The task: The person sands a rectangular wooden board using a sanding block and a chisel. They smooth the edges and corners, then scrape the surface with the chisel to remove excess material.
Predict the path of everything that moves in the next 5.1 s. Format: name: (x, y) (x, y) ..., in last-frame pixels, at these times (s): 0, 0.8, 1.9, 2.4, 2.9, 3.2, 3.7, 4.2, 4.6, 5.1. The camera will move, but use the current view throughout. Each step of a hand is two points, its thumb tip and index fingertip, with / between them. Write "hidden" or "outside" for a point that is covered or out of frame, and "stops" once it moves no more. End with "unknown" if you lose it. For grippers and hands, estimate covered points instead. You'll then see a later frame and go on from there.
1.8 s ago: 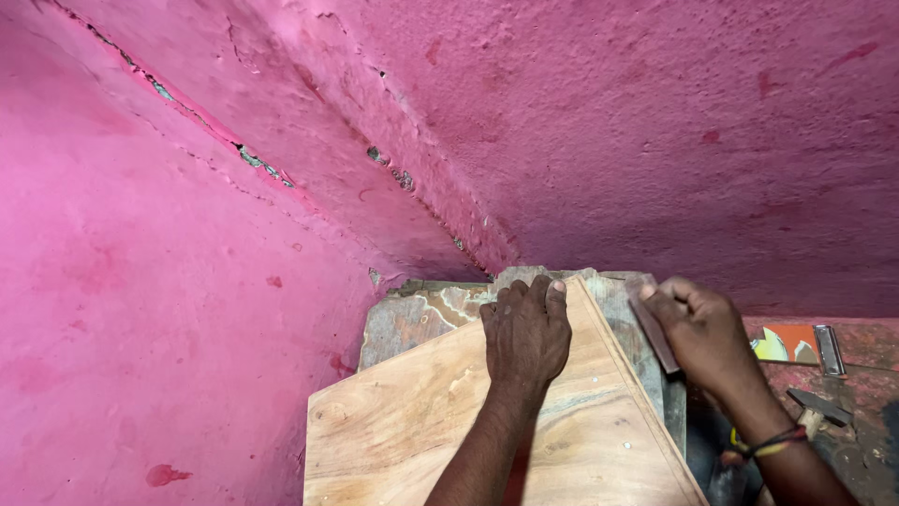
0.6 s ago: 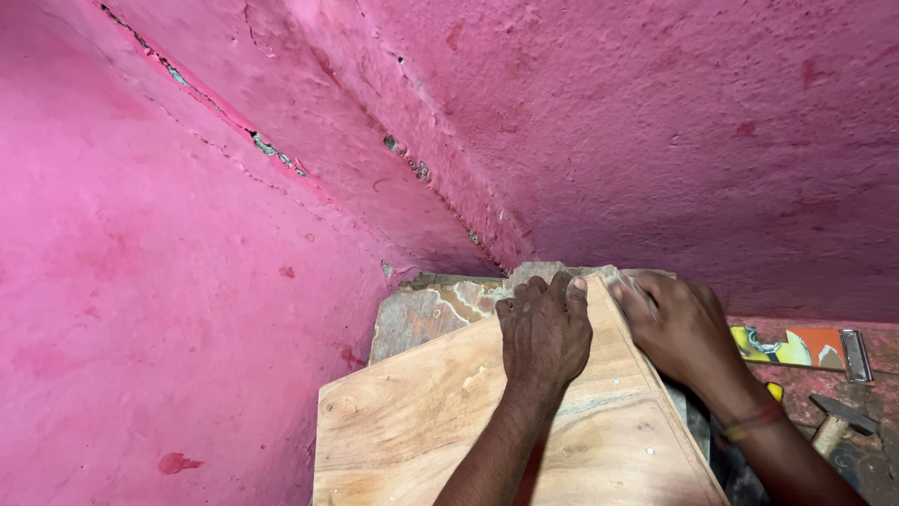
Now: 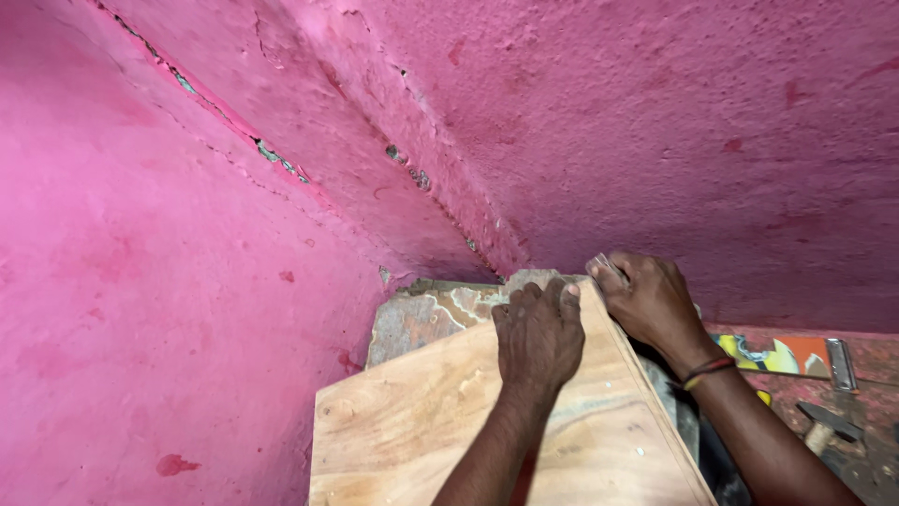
rectangular wooden board with legs: (493, 424) (501, 432) (505, 447) (487, 477) (484, 493) (479, 492) (479, 480) (487, 473) (493, 465) (501, 459)
folded brown sandpaper: (607, 271) (649, 351) (733, 489) outside (703, 474) (705, 500) outside (797, 503) outside outside
left hand: (573, 286)/(561, 287) (582, 290)/(560, 286) (616, 308)/(566, 280) (627, 377)/(569, 311) outside/(621, 482) outside/(628, 462) outside/(623, 435) outside/(619, 423) outside/(623, 419) outside/(630, 422)
right hand: (596, 263)/(613, 280) (639, 343)/(662, 370) (722, 481)/(725, 500) (689, 505)/(702, 499) (686, 462)/(709, 480) (693, 497)/(705, 505) outside (813, 483)/(797, 484) (731, 495)/outside (736, 482)/(734, 504)

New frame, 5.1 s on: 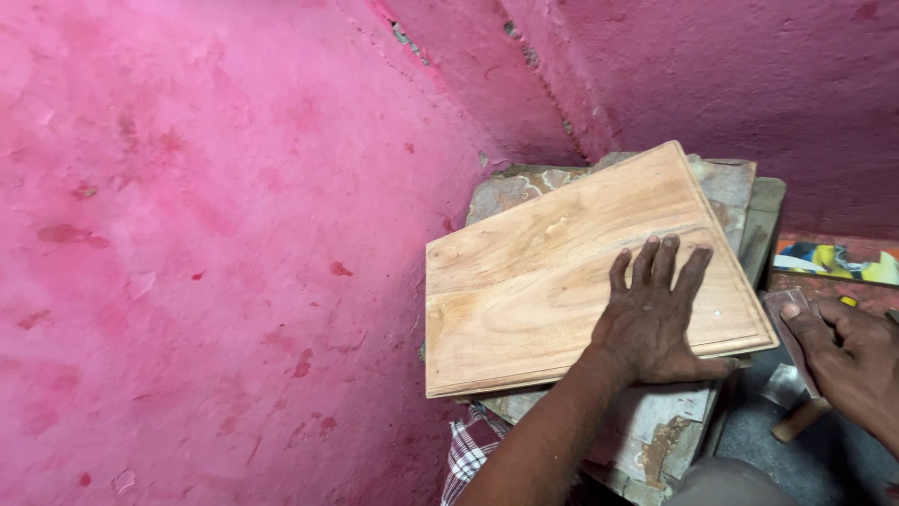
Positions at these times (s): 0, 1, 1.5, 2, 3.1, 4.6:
rectangular wooden board with legs: (584, 277) (581, 274) (584, 276) (584, 279) (583, 279) (603, 269)
folded brown sandpaper: (791, 330) (767, 272) (753, 258) (738, 233) (708, 178) (784, 181)
left hand: (731, 374)/(699, 245) (726, 365)/(699, 240) (728, 365)/(699, 240) (728, 361)/(696, 232) (710, 263)/(645, 196) (459, 275)/(471, 281)
right hand: (790, 306)/(786, 332) (754, 267)/(765, 288) (750, 259)/(765, 279) (735, 230)/(749, 261) (708, 174)/(727, 194) (799, 161)/(801, 200)

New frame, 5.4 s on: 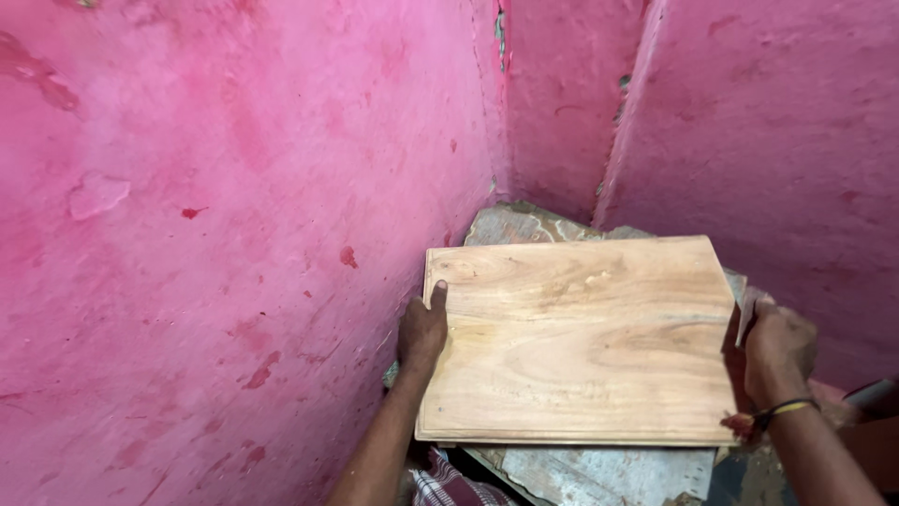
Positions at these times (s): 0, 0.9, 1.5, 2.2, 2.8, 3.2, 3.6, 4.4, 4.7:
rectangular wooden board with legs: (579, 337) (642, 344) (647, 359) (627, 396) (640, 379) (629, 377) (621, 378) (607, 386) (609, 389)
folded brown sandpaper: (747, 312) (896, 350) (896, 364) outside (877, 365) (577, 348) (499, 354) (389, 348) (426, 352)
left hand: (445, 279)/(425, 302) (378, 324)/(391, 313) (353, 322)/(403, 308) (381, 285)/(410, 264) (349, 287)/(418, 270) (374, 286)/(415, 267) (376, 295)/(418, 278) (369, 303)/(419, 285) (373, 302)/(422, 287)
right hand: (771, 301)/(758, 313) outside/(880, 333) (870, 326)/(850, 330) outside (873, 371)/(881, 353) (602, 369)/(591, 324) (533, 377)/(497, 338) (404, 362)/(430, 351) (436, 371)/(471, 358)

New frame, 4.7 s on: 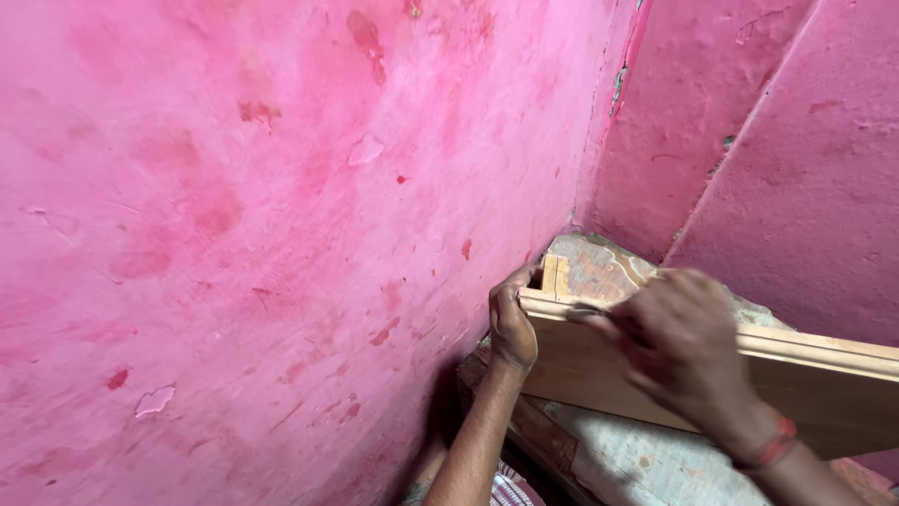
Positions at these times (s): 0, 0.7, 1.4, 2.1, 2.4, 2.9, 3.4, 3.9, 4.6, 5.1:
folded brown sandpaper: (586, 312) (570, 306) (558, 299) (619, 306) (539, 296) (589, 310) (549, 304) (589, 313) (569, 304) (578, 305)
right hand: (593, 328)/(626, 321) (597, 321)/(575, 290) (579, 315)/(555, 282) (613, 318)/(617, 304) (553, 311)/(550, 286) (587, 329)/(586, 303) (556, 319)/(561, 300) (573, 320)/(585, 304) (566, 319)/(577, 303) (569, 315)/(575, 301)

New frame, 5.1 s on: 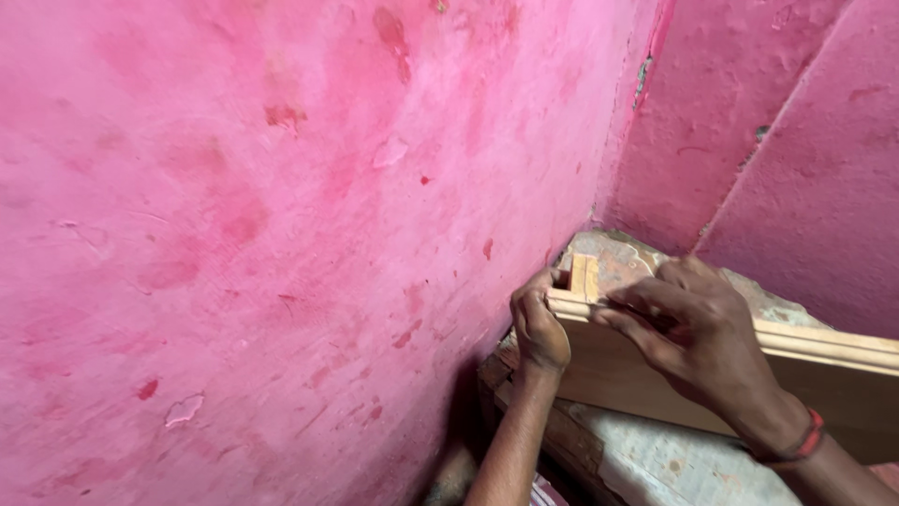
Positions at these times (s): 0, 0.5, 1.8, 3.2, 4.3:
folded brown sandpaper: (607, 308) (577, 307) (565, 300) (564, 298) (623, 310)
right hand: (597, 319)/(603, 304) (577, 315)/(586, 299) (576, 316)/(587, 301) (568, 315)/(579, 296) (611, 323)/(618, 302)

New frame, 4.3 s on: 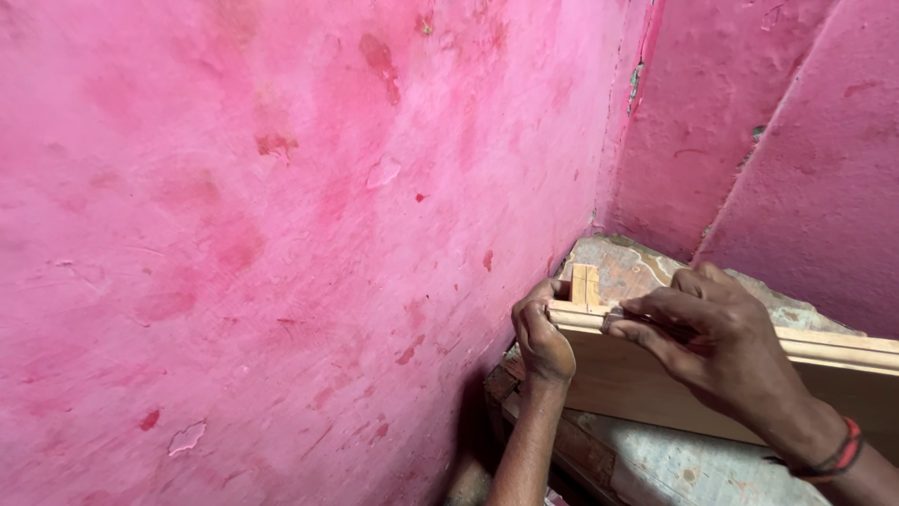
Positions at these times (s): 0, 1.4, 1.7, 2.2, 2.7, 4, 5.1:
folded brown sandpaper: (621, 318) (599, 312) (560, 301) (589, 310) (611, 316) (596, 314) (623, 310)
right hand: (609, 331)/(616, 310) (595, 322)/(601, 301) (567, 314)/(578, 299) (593, 317)/(599, 299) (604, 324)/(607, 303) (604, 329)/(611, 310) (617, 325)/(620, 304)

